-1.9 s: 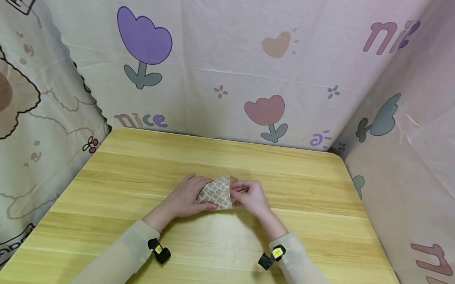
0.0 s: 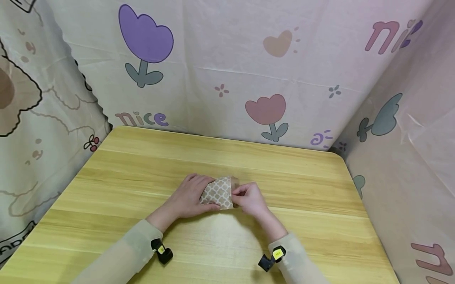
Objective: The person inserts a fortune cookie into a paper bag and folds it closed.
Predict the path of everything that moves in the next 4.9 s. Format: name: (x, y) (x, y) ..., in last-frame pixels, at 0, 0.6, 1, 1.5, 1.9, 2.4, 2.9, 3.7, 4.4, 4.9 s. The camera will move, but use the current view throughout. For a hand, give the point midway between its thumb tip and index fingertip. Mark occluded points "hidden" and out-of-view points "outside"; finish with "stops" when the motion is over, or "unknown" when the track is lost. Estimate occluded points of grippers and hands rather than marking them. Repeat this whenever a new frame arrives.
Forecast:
right hand: (225, 199) (225, 196) (223, 195) (224, 197) (226, 193) (224, 193) (223, 196) (225, 195) (228, 194) (237, 191)

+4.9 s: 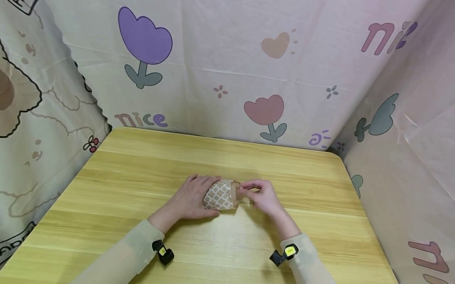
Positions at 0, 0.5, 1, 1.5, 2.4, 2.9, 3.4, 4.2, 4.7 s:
brown and white patterned paper bag: (220, 195) (221, 195) (220, 195) (220, 194) (220, 197) (220, 205) (223, 212) (225, 207) (226, 206)
right hand: (236, 191) (238, 191) (233, 193) (232, 192) (234, 188) (234, 188) (234, 188) (235, 179) (233, 187)

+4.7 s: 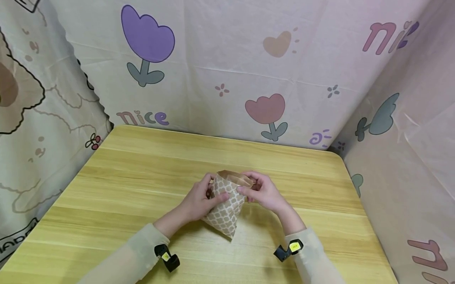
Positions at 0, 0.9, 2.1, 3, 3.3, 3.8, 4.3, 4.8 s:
brown and white patterned paper bag: (227, 204) (234, 216) (232, 213) (233, 207) (236, 200) (236, 201) (233, 210) (233, 214)
left hand: (221, 191) (222, 190) (221, 187) (228, 192) (232, 194) stops
right hand: (234, 185) (238, 189) (241, 190) (236, 196) (240, 195) stops

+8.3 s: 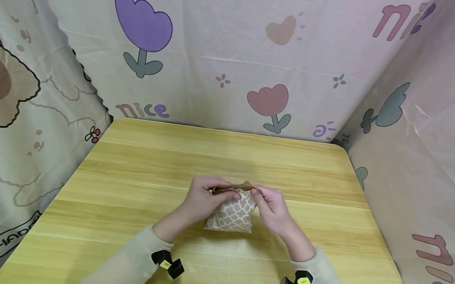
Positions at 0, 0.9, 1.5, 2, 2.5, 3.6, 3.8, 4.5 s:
left hand: (233, 196) (233, 190) (233, 194) (228, 191) (227, 188) (224, 191) (222, 193) (220, 188)

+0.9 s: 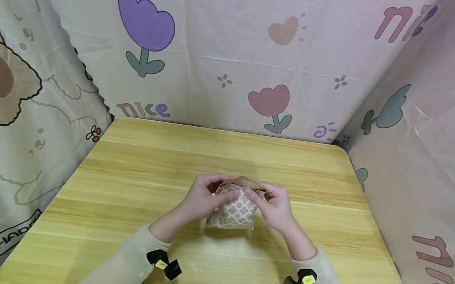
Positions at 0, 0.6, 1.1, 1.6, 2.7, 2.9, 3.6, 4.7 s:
left hand: (234, 190) (234, 194) (229, 190) (229, 188) (226, 191) (223, 193) (221, 188) (221, 183)
right hand: (242, 193) (242, 196) (239, 193) (241, 194) (243, 195) (246, 193) (251, 191) (252, 191)

